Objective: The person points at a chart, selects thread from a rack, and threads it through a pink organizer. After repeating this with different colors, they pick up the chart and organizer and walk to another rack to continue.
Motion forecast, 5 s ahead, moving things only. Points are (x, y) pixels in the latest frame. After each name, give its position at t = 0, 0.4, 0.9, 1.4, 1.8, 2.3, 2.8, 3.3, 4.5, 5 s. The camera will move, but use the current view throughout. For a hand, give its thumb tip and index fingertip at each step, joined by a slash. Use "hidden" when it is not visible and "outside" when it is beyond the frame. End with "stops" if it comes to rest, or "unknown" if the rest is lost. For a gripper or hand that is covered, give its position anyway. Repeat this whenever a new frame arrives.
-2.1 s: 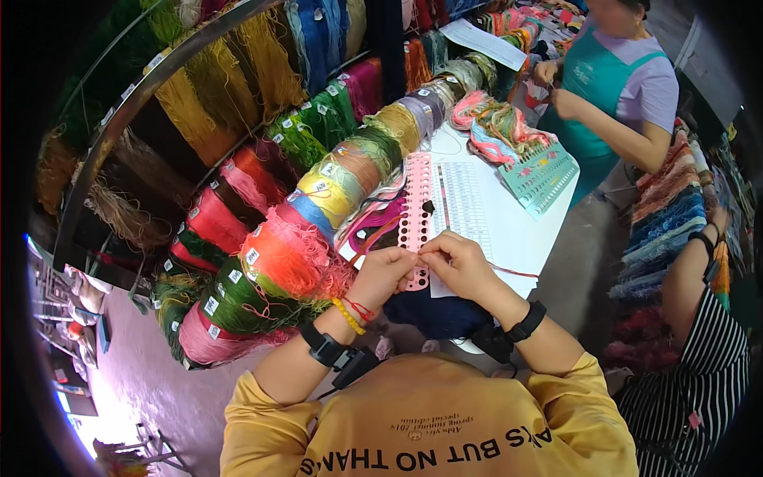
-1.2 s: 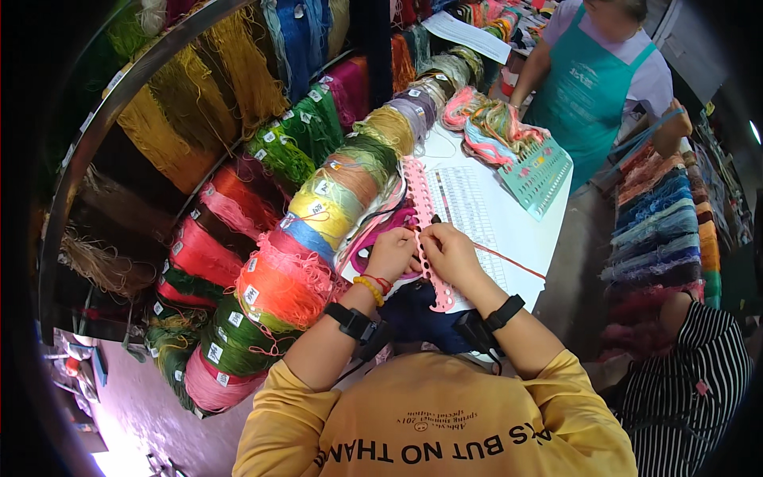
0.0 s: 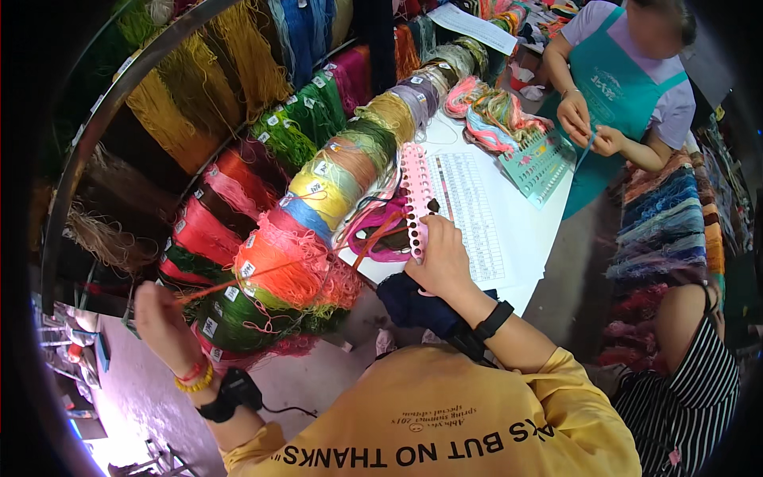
red-orange thread strand: (272, 270) (370, 244) (380, 230) (380, 230) (380, 230) (380, 230) (380, 230) (380, 230) hidden hidden
left hand: (167, 291)/(171, 293) (355, 293)/(353, 282) (410, 246)/(406, 257) (408, 247)/(405, 259) (406, 249)/(404, 261) (407, 250)/(404, 260) (408, 254)/(406, 260) (316, 298)/(324, 276) (317, 147)/(324, 138) (363, 64)/(382, 49)
right hand: (418, 257)/(426, 220) (474, 241)/(473, 229) (464, 284)/(456, 265) (457, 281)/(454, 253) (452, 257)/(452, 227) (449, 255)/(455, 220) (461, 250)/(474, 217) (464, 253)/(477, 220) (422, 38)/(420, 39) (370, 86)/(365, 84)

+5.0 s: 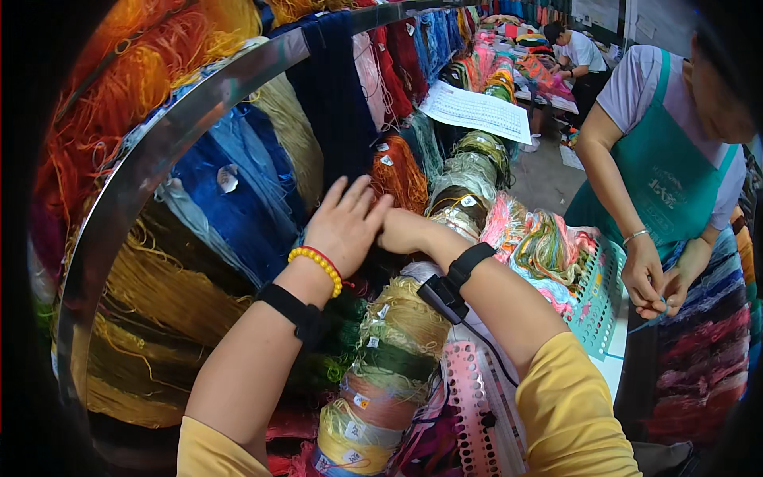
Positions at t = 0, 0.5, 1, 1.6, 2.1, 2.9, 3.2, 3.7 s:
rust-orange thread strand: hidden hidden hidden hidden hidden hidden (393, 184) (410, 170)
left hand: (366, 227)/(387, 196) (354, 231)/(368, 203) (350, 236)/(363, 207) (354, 229)/(375, 198) (361, 221)/(373, 194) (351, 220)/(353, 196) (351, 220)/(353, 194) unknown
right hand: (381, 237)/(373, 231) (400, 178)/(404, 178) (387, 188)/(389, 186) (382, 195)/(385, 189) (377, 201)/(377, 187) (397, 183)/(398, 184) (396, 174)/(397, 173) (412, 163)/(415, 165)

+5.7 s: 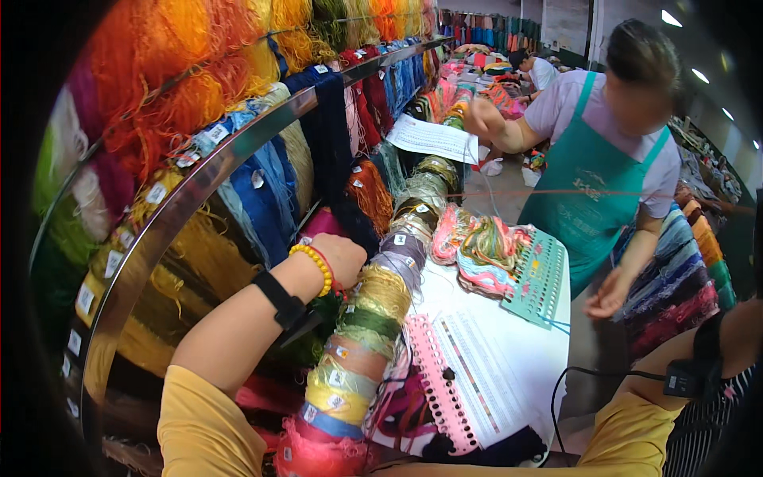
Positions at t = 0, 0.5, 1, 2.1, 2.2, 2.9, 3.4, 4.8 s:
rust-orange thread strand: hidden hidden (589, 400) (482, 430) (480, 432) (438, 397) (437, 392) (517, 407)

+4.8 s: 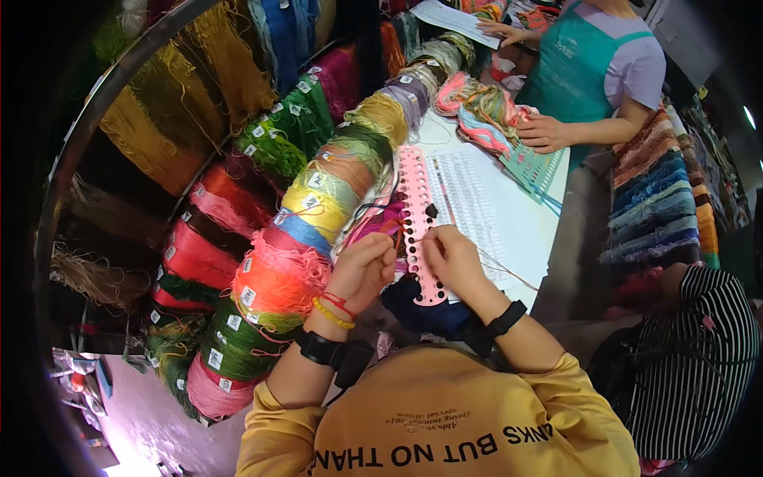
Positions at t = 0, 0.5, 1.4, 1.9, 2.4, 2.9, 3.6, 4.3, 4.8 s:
rust-orange thread strand: (496, 265) (356, 255) (382, 261) stops
left hand: (382, 243)/(388, 246) (268, 254)/(278, 256) (399, 268)/(397, 268) (409, 256)/(400, 259) (407, 259)/(397, 253) (408, 258)/(397, 255) (408, 260)/(398, 258) (306, 293)/(313, 282) (253, 294)/(258, 285)
right hand: (429, 247)/(429, 243) (404, 276)/(418, 253) (473, 280)/(469, 264) (485, 290)/(480, 264) (479, 274)/(475, 242) (469, 260)/(468, 225) (466, 261)/(469, 224) (468, 260)/(471, 224) (392, 131)/(391, 123)

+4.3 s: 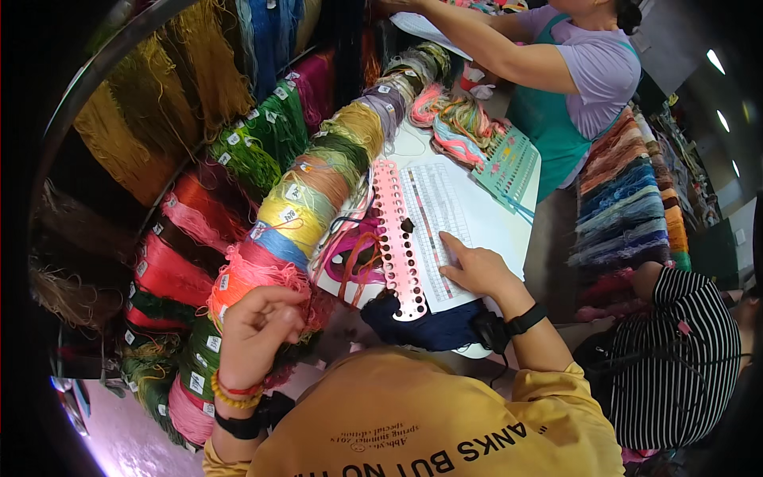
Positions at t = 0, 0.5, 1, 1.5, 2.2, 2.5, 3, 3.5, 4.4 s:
thin orange thread strand: hidden hidden hidden hidden (345, 54) (348, 48) (695, 237) (615, 274) (469, 216)
left hand: (291, 311)/(297, 299) (233, 312)/(237, 302) (241, 324)/(243, 307) (243, 328)/(244, 311) (252, 316)/(251, 300) (260, 313)/(260, 299) (279, 337)/(283, 324) (497, 301)/(513, 256) (344, 206)/(344, 216)
right hand: (445, 270)/(447, 234) (376, 143)/(374, 135) (338, 59)/(339, 58) (334, 59)/(336, 57) (343, 48)/(347, 50) (497, 8)/(470, 1) unknown

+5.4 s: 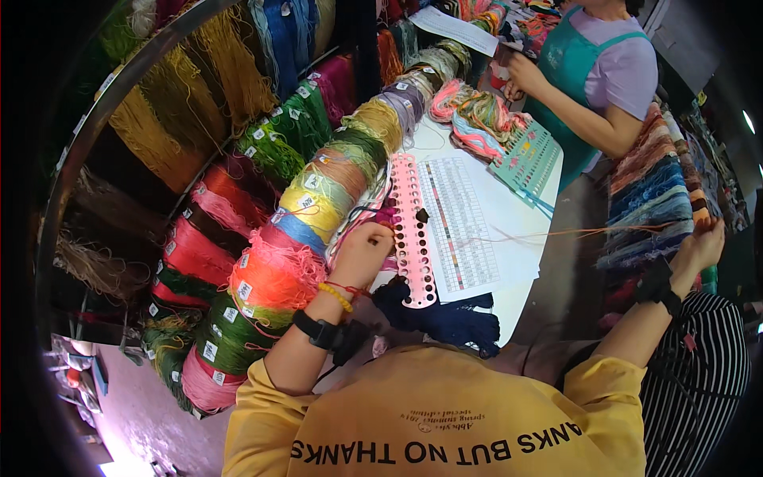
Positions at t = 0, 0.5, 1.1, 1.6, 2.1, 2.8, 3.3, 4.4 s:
thin orange thread strand: (548, 235) (496, 241) (486, 245) (483, 256) (318, 258) (381, 266) (382, 252) (382, 252)
left hand: (393, 242)/(392, 243) (398, 258)/(397, 265) (403, 259)/(408, 259) (391, 255)/(401, 247) (217, 266)/(230, 269) (373, 284)/(377, 286) (403, 266)/(398, 275) (396, 269)/(392, 276)
right hand: (718, 217)/(712, 211) (425, 248)/(422, 250) (413, 257)/(416, 255) (415, 261)/(417, 259) (401, 280)/(411, 247) (457, 292)/(456, 270) (448, 273)/(448, 239) (446, 267)/(458, 232)

